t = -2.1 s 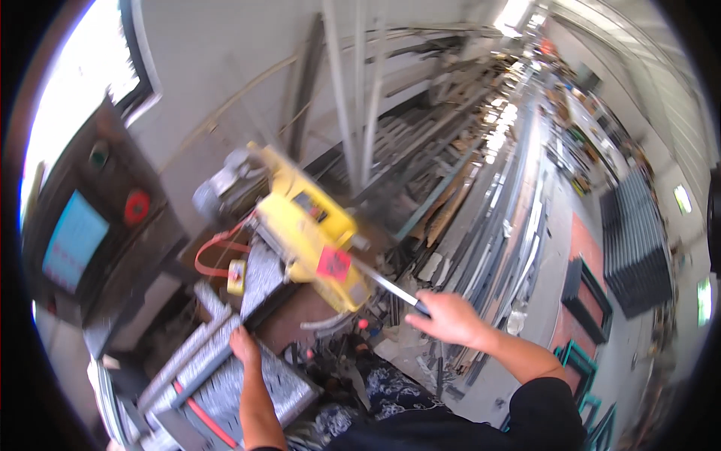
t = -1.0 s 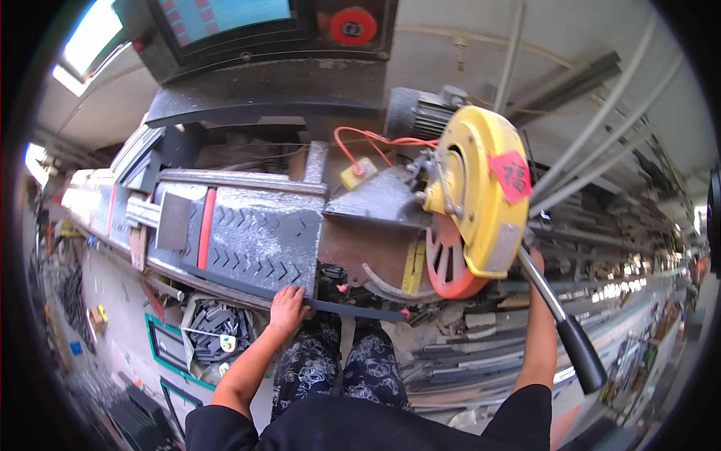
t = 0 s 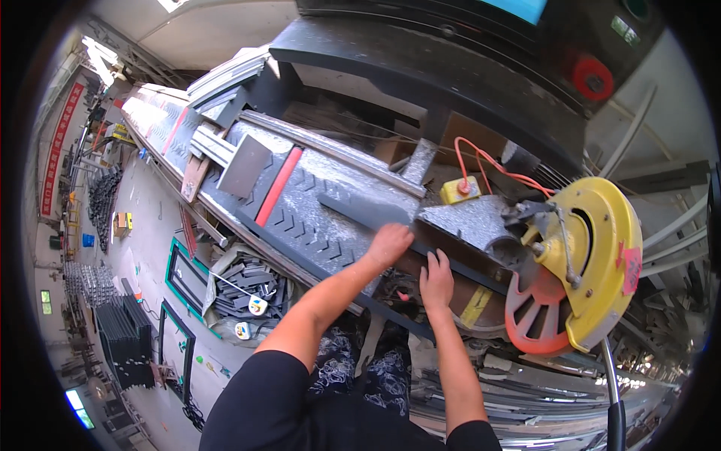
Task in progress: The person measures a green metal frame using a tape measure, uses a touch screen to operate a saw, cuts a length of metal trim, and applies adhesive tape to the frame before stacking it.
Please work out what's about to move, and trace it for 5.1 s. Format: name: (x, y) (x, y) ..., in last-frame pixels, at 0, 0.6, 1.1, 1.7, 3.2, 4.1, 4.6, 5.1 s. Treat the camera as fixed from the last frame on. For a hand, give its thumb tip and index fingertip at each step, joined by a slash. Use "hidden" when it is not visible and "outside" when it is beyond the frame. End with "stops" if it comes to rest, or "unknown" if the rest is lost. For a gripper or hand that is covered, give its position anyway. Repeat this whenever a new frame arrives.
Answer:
yellow miter saw head with lever handle: (586, 262) (586, 262) (586, 262) (586, 262) (516, 255) (513, 259) (570, 276) (589, 247)
dark gray metal trim strip: (434, 250) (377, 211) (407, 219) (409, 222) (404, 216) (389, 209) (368, 266) (337, 264)
left hand: (405, 243)/(406, 240) (334, 192)/(336, 187) (402, 226)/(407, 218) (403, 225)/(405, 217) (391, 217)/(395, 206) (394, 221)/(397, 210) (371, 271)/(375, 268) (342, 319)/(337, 308)
right hand: (429, 265)/(435, 251) (448, 247)/(441, 255) (441, 235)/(430, 243) (627, 400)/(638, 394) (453, 395)/(457, 397) (456, 387)/(461, 390) (570, 432)/(605, 416) (382, 321)/(392, 284)

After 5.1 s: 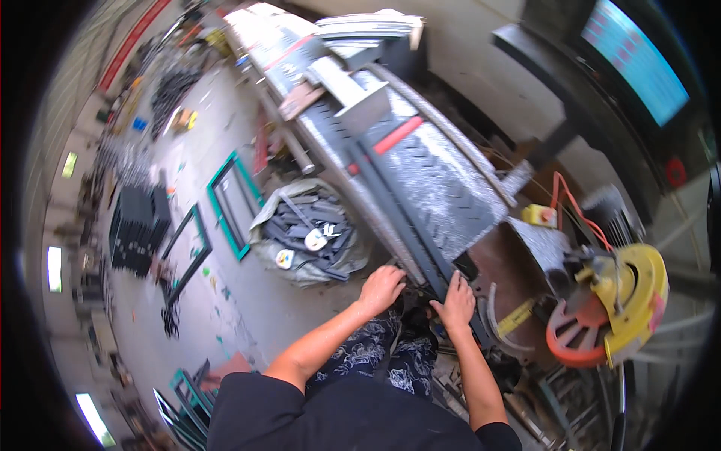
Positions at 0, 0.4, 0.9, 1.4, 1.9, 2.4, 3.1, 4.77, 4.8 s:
dark gray metal trim strip: (408, 239) (422, 239) (262, 245) (199, 331) (216, 383) (208, 404) (221, 418) (221, 423) (221, 424)
dark gray metal trim strip: (419, 235) (422, 236) (211, 264) (164, 344) (165, 379) (175, 391) (176, 407) stops
left hand: (403, 286)/(403, 275) (361, 324)/(360, 318) (241, 311)/(244, 288) (166, 340)/(170, 334) (190, 386)/(191, 384) (191, 417)/(192, 415) (193, 418)/(194, 418) (200, 433)/(197, 435) (201, 434)/(198, 436)
right hand: (435, 302)/(460, 272) (441, 307)/(456, 278) (292, 350)/(294, 320) (190, 326)/(185, 314) (166, 350)/(165, 343) (171, 375)/(168, 370) (183, 407)/(186, 404) (185, 413)/(185, 416) (185, 414)/(184, 417)

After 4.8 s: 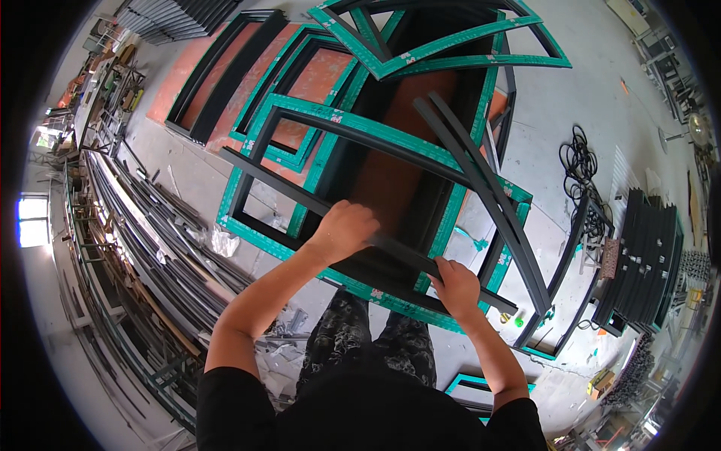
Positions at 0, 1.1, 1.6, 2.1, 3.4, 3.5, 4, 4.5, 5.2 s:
dark gray metal trim strip: (370, 237) (346, 265) (344, 263) (368, 268) (352, 276) (353, 276) (349, 277) (349, 277) (327, 263)
left hand: (367, 245)/(372, 229) (348, 268)/(342, 250) (342, 267)/(338, 256) (337, 259)/(337, 248) (323, 282)/(336, 257) (325, 280)/(337, 256) (327, 279)/(339, 258) (329, 273)/(339, 258) (294, 256)/(297, 241)
right hand: (433, 277)/(439, 258) (413, 291)/(421, 289) (408, 294)/(417, 292) (404, 283)/(416, 284) (400, 296)/(405, 297) (407, 298)/(408, 297) (412, 307)/(415, 300) (436, 321)/(439, 311) (442, 319)/(452, 311)

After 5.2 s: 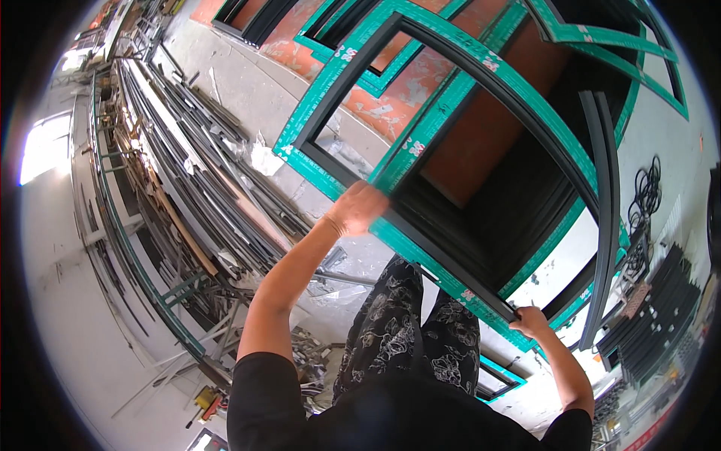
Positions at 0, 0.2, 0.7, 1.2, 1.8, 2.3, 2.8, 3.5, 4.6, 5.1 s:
dark gray metal trim strip: (406, 229) (402, 220) (392, 207) (416, 235) (410, 257) stops
dark gray metal trim strip: (612, 209) (612, 209) (612, 209) (612, 209) (594, 213) (609, 222) (658, 230) (634, 193) (575, 113) (591, 201)
dark gray metal trim strip: (602, 209) (602, 209) (602, 209) (602, 209) (602, 209) (576, 210) (571, 67) (560, 35) stops
left hand: (373, 218)/(383, 201) (374, 223)/(385, 205) (390, 216)/(385, 206) (368, 225)/(381, 202) (567, 238)/(561, 216) (584, 215)/(576, 214) (556, 23)/(553, 30) outside/(533, 11) (575, 164)/(576, 132) (571, 198)/(593, 182)
right hand: (507, 324)/(517, 317) (414, 222)/(418, 204) (319, 184)/(331, 146) (490, 206)/(498, 185) (600, 260)/(604, 259) (608, 265)/(615, 263) (629, 278)/(637, 278) (612, 271)/(624, 265) (587, 210)/(605, 186) (634, 244)/(627, 225)

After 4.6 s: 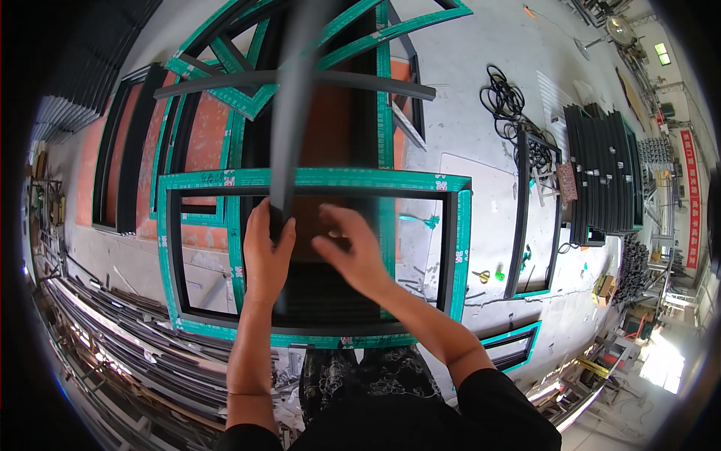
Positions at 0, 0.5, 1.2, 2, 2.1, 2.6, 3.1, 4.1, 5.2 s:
dark gray metal trim strip: (284, 169) (372, 205) (319, 199) (293, 211) (293, 210) (292, 207) (287, 207) (316, 211) (325, 412)
left hand: (287, 221)/(270, 200) (324, 234)/(328, 209) (261, 208)/(266, 193) (272, 219)/(273, 208) (272, 216)/(273, 205) (221, 212)/(217, 170) (223, 213)/(221, 169) (215, 213)/(218, 207) (338, 394)/(329, 397)
right hand: (319, 244)/(327, 208) (420, 208)/(418, 190) (380, 194)/(377, 194) (390, 200)/(385, 198) (390, 199)/(386, 198) (395, 197)/(390, 197) (399, 195)/(393, 196) (386, 211)/(385, 211) (334, 363)/(338, 361)

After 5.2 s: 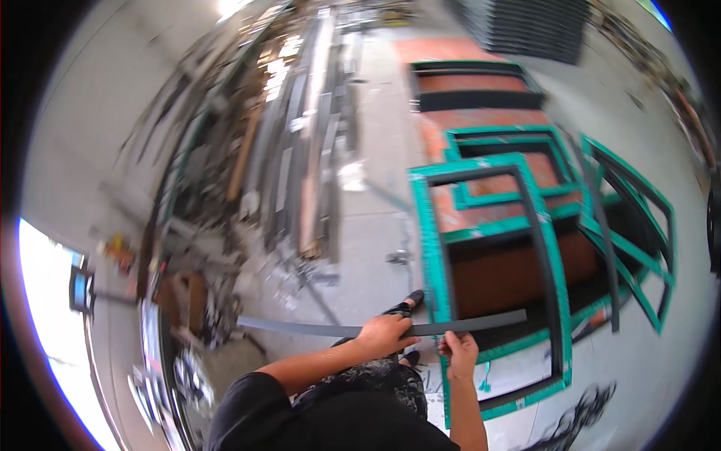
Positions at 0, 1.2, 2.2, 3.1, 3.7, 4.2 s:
yellow miter saw head with lever handle: hidden (109, 255) (109, 255) (110, 254) (138, 254) (142, 252)
dark gray metal trim strip: (389, 330) (162, 358) (150, 322) (147, 315) stops
left hand: (416, 340)/(402, 331) (165, 357)/(161, 360) (153, 324)/(150, 325) (149, 308)/(147, 311) stops
right hand: (450, 331)/(448, 335) (205, 266)/(206, 268) (125, 245)/(126, 246) (97, 245)/(97, 238) (134, 256)/(136, 250) (137, 257)/(140, 250)

